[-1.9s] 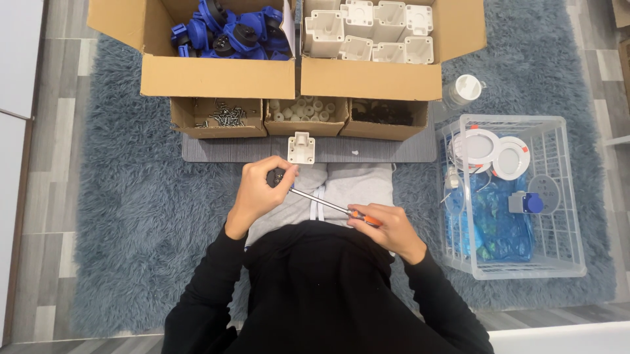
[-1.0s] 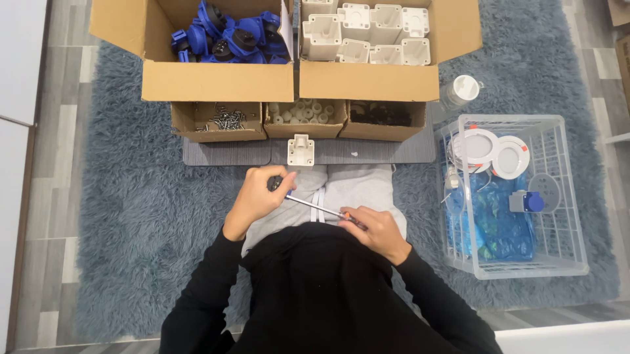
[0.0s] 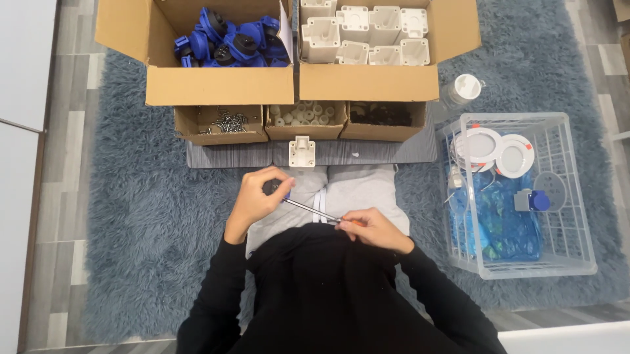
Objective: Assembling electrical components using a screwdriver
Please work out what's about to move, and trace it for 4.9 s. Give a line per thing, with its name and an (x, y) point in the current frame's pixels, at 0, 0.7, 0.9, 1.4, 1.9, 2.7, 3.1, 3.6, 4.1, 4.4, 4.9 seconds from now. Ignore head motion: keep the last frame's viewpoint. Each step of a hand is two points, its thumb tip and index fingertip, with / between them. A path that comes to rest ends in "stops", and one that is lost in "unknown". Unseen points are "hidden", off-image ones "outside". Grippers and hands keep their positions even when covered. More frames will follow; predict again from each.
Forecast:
orange-handled screwdriver: (324, 214) (319, 209) (318, 208) (279, 208) stops
blue and black socket with lid: (274, 188) (279, 186) (294, 188) (314, 196) (321, 204) (320, 217) (322, 222) (326, 218) stops
left hand: (291, 180)/(288, 189) (303, 194)/(291, 175) (307, 191)/(305, 177) (302, 180)/(325, 178) (309, 184)/(330, 196) (311, 196)/(329, 213) (307, 196)/(334, 209) (312, 200)/(339, 216) (308, 195)/(337, 209) (309, 196)/(336, 203) (311, 197)/(337, 214)
right hand: (342, 223)/(341, 230) (330, 216)/(331, 203) (328, 208)/(329, 196) (307, 214)/(319, 178) (331, 213)/(319, 191) (336, 216)/(326, 203) (307, 243)/(315, 204) (356, 191)/(329, 202) (306, 244)/(315, 202) (306, 242)/(312, 204) (353, 205)/(324, 204)

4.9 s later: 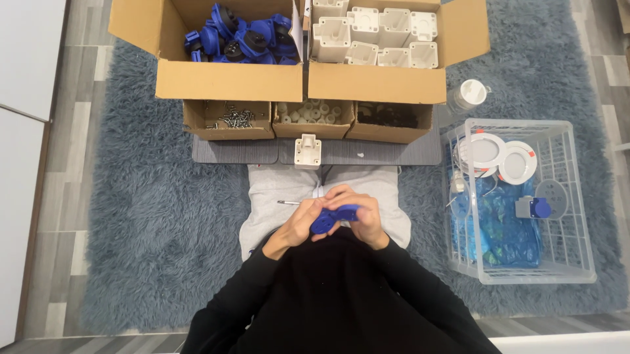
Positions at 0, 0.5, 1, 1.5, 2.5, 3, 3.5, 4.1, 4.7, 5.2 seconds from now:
blue and black socket with lid: (330, 218) (333, 211) (329, 197) (327, 196) (330, 198) (319, 193) (288, 172) (214, 53) (207, 58) (207, 58)
left hand: (319, 197)/(344, 216) (330, 206)/(343, 184) (340, 214)/(335, 181) (324, 194)/(333, 179) (322, 199)/(331, 179) (326, 211)/(307, 194) (303, 187)/(296, 160) (238, 64)/(215, 30) (246, 108)/(248, 89) (302, 169)/(302, 156)
right hand: (360, 208)/(331, 206) (316, 221)/(323, 190) (343, 193)/(338, 177) (338, 200)/(337, 188) (333, 207)/(339, 195) (339, 214)/(338, 200) (318, 215)/(316, 208) (322, 290)/(322, 277) (327, 278)/(317, 274) (303, 266)/(311, 264)

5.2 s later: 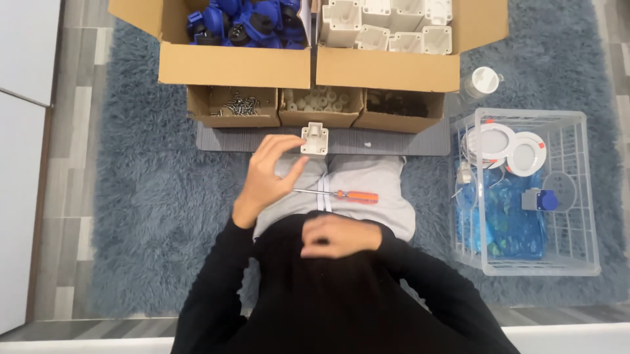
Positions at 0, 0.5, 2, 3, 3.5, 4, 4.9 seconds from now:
left hand: (305, 157)/(306, 143) (327, 159)/(295, 124) (335, 145)/(321, 127) stops
right hand: (305, 254)/(313, 252) (349, 159)/(354, 143) (326, 133)/(321, 131) stops

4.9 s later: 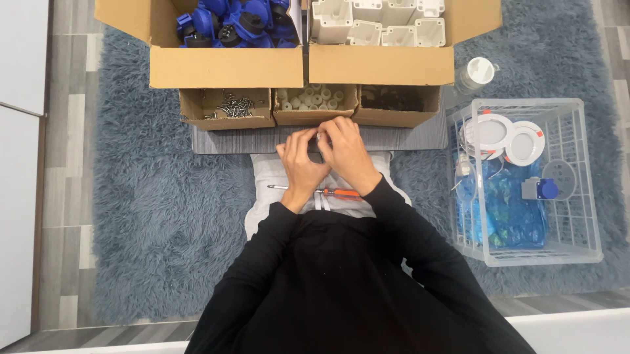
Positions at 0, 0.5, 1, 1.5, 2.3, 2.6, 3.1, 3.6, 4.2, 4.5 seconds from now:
left hand: (335, 144)/(317, 129) (337, 147)/(319, 129) (336, 149)/(320, 130) (337, 149)/(320, 129) (340, 167)/(324, 136) (343, 167)/(324, 133) (346, 159)/(331, 134) (342, 156)/(328, 139) stops
right hand: (323, 134)/(319, 133) (324, 135)/(318, 133) (325, 136)/(319, 135) (325, 138)/(321, 138) (327, 149)/(325, 152) (338, 148)/(332, 145) (336, 143)/(332, 140) (325, 144)/(323, 144) (328, 144)/(324, 141) (329, 142)/(325, 139)

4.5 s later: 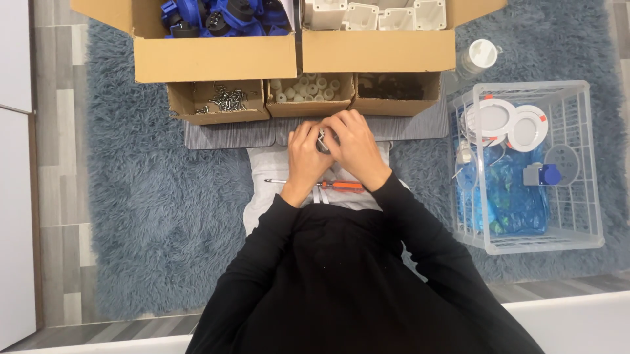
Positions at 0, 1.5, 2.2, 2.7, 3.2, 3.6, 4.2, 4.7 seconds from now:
white square plastic housing: (324, 142) (325, 142) (325, 141) (325, 141) (327, 142) (326, 143) (331, 142) (340, 140)
left hand: (342, 141)/(329, 129) (341, 141)/(329, 131) (340, 142)/(329, 132) (339, 139)/(330, 132) (343, 142)/(329, 131) (341, 141)/(329, 133) (345, 154)/(329, 125) (345, 156)/(337, 129)
right hand: (328, 129)/(323, 126) (328, 132)/(323, 130) (329, 132)/(325, 130) (329, 132)/(324, 131) (330, 130)/(324, 129) (328, 134)/(324, 133) (362, 130)/(358, 127) (360, 131)/(355, 126)

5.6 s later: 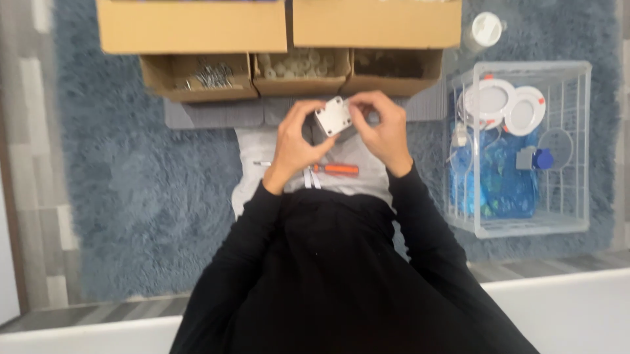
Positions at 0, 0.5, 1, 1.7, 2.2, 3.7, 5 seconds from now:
right hand: (351, 107)/(350, 101) (336, 106)/(331, 106) (330, 104)/(324, 102) (331, 104)/(326, 104) stops

